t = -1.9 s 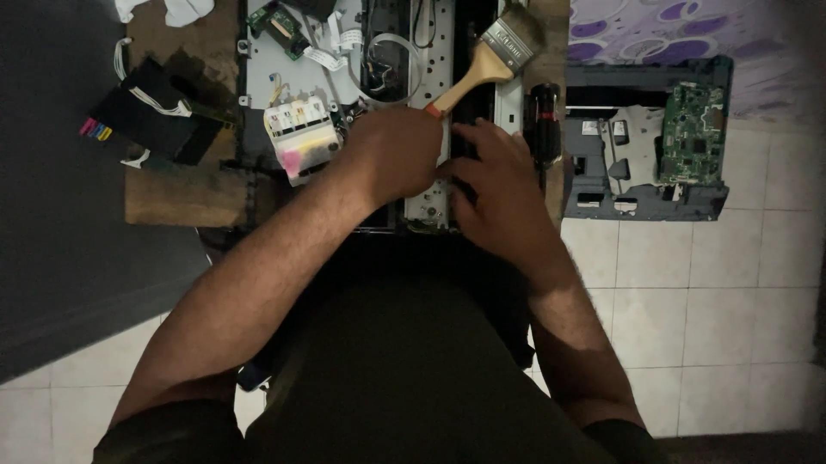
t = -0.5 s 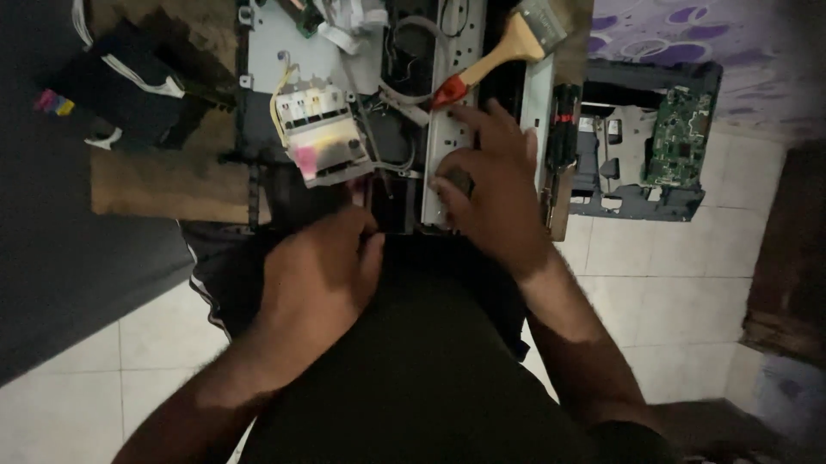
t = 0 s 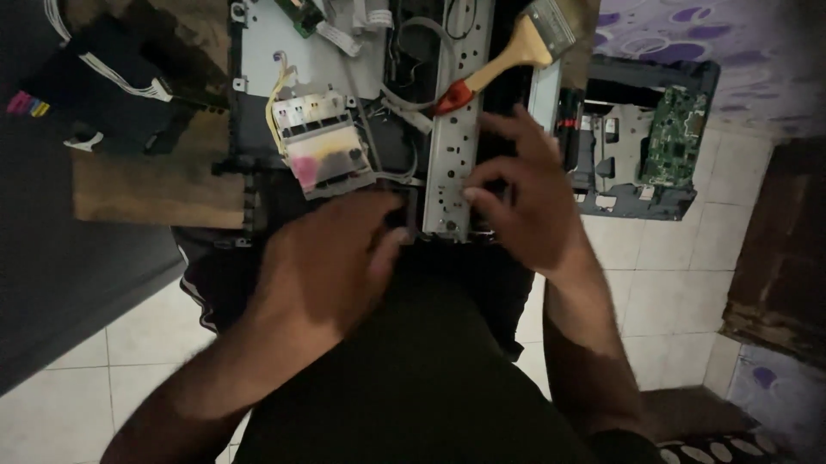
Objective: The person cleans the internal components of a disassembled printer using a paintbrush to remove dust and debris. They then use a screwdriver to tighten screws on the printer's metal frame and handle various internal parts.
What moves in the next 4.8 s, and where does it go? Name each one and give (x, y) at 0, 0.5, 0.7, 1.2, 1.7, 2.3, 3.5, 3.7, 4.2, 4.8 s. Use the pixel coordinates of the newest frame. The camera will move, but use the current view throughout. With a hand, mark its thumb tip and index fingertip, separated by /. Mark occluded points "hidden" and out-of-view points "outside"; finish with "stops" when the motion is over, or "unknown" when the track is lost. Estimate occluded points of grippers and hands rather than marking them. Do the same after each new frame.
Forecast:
left hand: (399, 242)/(403, 211) (466, 172)/(450, 192) (456, 172)/(442, 183) (443, 168)/(439, 175) (441, 169)/(437, 180) (445, 157)/(422, 172) (384, 174)/(383, 193) (384, 173)/(375, 192) (430, 198)/(426, 193) (422, 192)/(430, 198)
right hand: (464, 195)/(467, 193) (492, 202)/(491, 157) (518, 204)/(533, 152) (519, 207)/(530, 164) (518, 209)/(523, 170) (457, 189)/(460, 184) (445, 186)/(449, 187) (453, 186)/(458, 189) (445, 176)/(447, 175) (459, 195)/(460, 189)

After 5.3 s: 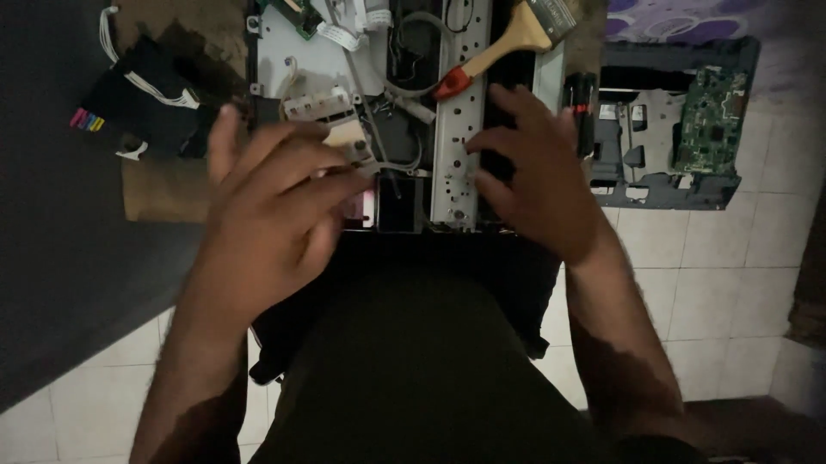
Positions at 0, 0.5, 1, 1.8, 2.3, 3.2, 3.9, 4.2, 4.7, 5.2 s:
wooden paintbrush with red handle tip: (508, 41) (508, 41) (508, 41) (512, 47) (515, 125) (515, 204) (524, 151) (537, 140) (523, 171) (537, 190)
left hand: (327, 198)/(363, 187) (329, 233)/(337, 260) outside (347, 309)/(370, 296) (292, 284)/(277, 241) (281, 290)/(277, 253) (278, 273)/(273, 257) (280, 278)/(277, 254) (282, 279)/(280, 251) (281, 285)/(279, 258)
right hand: (474, 179)/(468, 150) (619, 151)/(623, 144) (590, 140)/(605, 137) (509, 34)/(501, 37) (482, 134)/(494, 96) (493, 214)/(493, 182) (500, 153)/(504, 137) (511, 129)/(517, 117) (504, 172)/(498, 151) (514, 193)/(505, 191)

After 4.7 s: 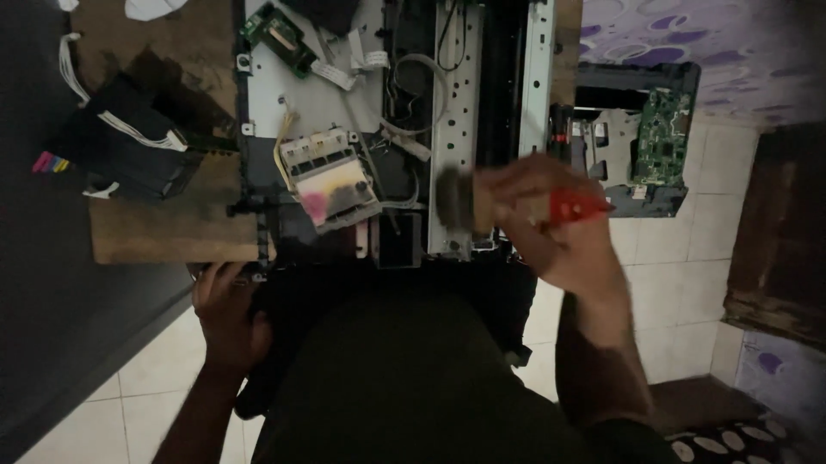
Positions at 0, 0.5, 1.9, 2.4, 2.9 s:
wooden paintbrush with red handle tip: (514, 204) (527, 222) (512, 187) (606, 189) (573, 194)
left hand: (266, 311)/(262, 281) (265, 318)/(261, 289) (279, 319)/(288, 274) (275, 310)/(283, 270) (274, 316)/(280, 275)
right hand: (499, 209)/(495, 192) (510, 229)/(502, 229) (503, 194)/(501, 178) (588, 195)/(610, 170) (544, 189)/(544, 190)

